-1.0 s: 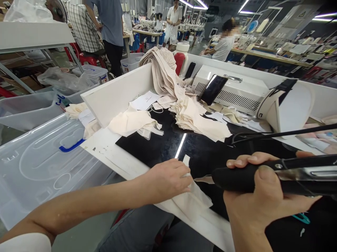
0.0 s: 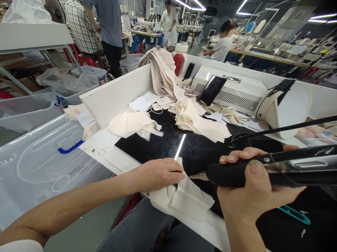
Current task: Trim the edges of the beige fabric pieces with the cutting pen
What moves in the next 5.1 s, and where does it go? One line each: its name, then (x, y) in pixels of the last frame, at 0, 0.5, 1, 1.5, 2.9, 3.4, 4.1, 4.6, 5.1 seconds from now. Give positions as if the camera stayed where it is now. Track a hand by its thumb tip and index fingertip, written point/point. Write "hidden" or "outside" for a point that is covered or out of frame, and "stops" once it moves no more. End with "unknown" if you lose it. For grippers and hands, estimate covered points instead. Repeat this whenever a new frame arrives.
black electric cutting pen: (276, 169) (266, 161) (309, 183) outside outside stops
beige fabric piece: (184, 195) (184, 195) (182, 195) (188, 200) (184, 186) (190, 193) (176, 216) (173, 218) (172, 217)
teal thread snips: (292, 213) (292, 213) hidden hidden hidden hidden (211, 217) (197, 216) (194, 212)
left hand: (179, 178)/(182, 180) (179, 177)/(185, 180) (176, 176)/(183, 179) (193, 183)/(194, 184) (190, 194)/(183, 188) (202, 202)/(189, 196) (192, 220)/(191, 215) (188, 219)/(184, 222) (187, 217)/(178, 226)
right hand: (241, 155)/(288, 150) (234, 149)/(275, 143) (271, 164)/(328, 161) (277, 180)/outside unknown

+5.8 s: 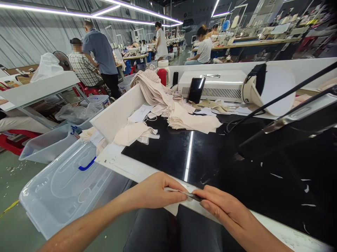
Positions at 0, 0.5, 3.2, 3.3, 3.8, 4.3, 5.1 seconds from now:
beige fabric piece: (175, 204) (176, 205) hidden hidden (179, 181) (182, 160) (185, 119)
teal thread snips: (195, 197) (196, 198) hidden hidden (254, 164) stops

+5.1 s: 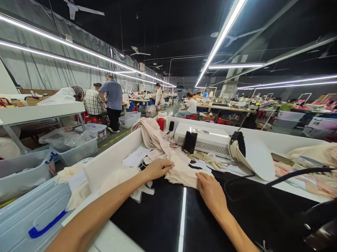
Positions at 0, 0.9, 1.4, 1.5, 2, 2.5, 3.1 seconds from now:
beige fabric piece: (120, 178) (120, 178) (120, 178) (120, 178) (120, 178) (130, 182) (130, 182)
left hand: (170, 168)/(176, 167) (169, 171)/(178, 169) (183, 163)/(186, 161) (182, 168)/(185, 164) (181, 166)/(182, 160) (132, 170)/(129, 171) (132, 174)/(130, 176)
right hand: (202, 181)/(194, 175) (203, 186)/(191, 181) (191, 174)/(190, 168) (191, 176)/(190, 170) (191, 176)/(192, 168) (189, 176)/(190, 168) (192, 176)/(192, 171)

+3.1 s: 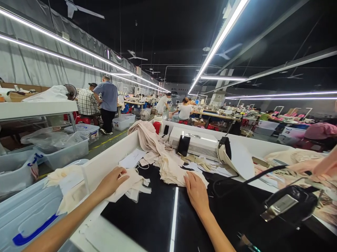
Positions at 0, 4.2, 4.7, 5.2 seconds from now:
black electric cutting pen: (284, 209) (284, 209) (273, 205) (265, 202)
beige fabric piece: (126, 183) (175, 248) outside outside
left hand: (128, 176)/(125, 178) outside/(183, 249) outside outside

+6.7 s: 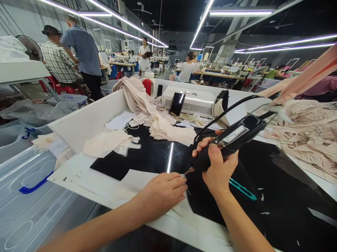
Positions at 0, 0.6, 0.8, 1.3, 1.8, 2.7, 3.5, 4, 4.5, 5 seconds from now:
black electric cutting pen: (231, 140) (228, 141) (228, 141) (235, 140) (229, 142) (226, 141) (220, 142) (227, 145) (230, 149) (247, 156)
beige fabric piece: (163, 190) (160, 190) (160, 190) (161, 190) (160, 190) (159, 190) (161, 194) (154, 185) (151, 180) (145, 176)
left hand: (185, 195)/(185, 190) (182, 193)/(183, 186) (182, 192)/(182, 186) (183, 192)/(182, 186) (182, 191)/(184, 185) (181, 191)/(184, 185) (182, 191)/(183, 186) (174, 185)/(175, 179) (166, 179)/(168, 168) (168, 189)/(172, 183)
right hand: (207, 141)/(217, 134) (202, 141)/(212, 135) (203, 141)/(213, 135) (210, 138)/(220, 133) (204, 141)/(214, 137) (201, 140)/(211, 138) (196, 140)/(207, 138) (204, 143)/(213, 140) (208, 148)/(215, 144) (216, 154)/(225, 149)

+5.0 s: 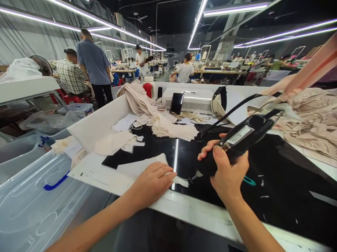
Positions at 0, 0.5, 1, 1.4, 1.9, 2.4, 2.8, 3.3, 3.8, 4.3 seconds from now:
black electric cutting pen: (237, 141) (238, 147) (238, 148) (239, 147) (238, 144) (240, 144) (243, 146) (238, 150) (236, 151) (244, 147)
left hand: (172, 180)/(176, 175) (183, 182)/(183, 182) (184, 182)/(182, 185) (183, 183)/(183, 186) (182, 183)/(184, 185) (182, 184)/(185, 185) (181, 183)/(185, 185) (182, 184)/(185, 186) (178, 185)/(177, 184) (176, 185)/(178, 184)
right hand: (210, 142)/(219, 138) (209, 148)/(217, 141) (206, 150)/(217, 143) (210, 150)/(219, 143) (210, 145)/(220, 140) (208, 145)/(219, 141) (211, 147)/(223, 142) (208, 149)/(219, 145) (209, 149)/(219, 145) (212, 147)/(224, 142)

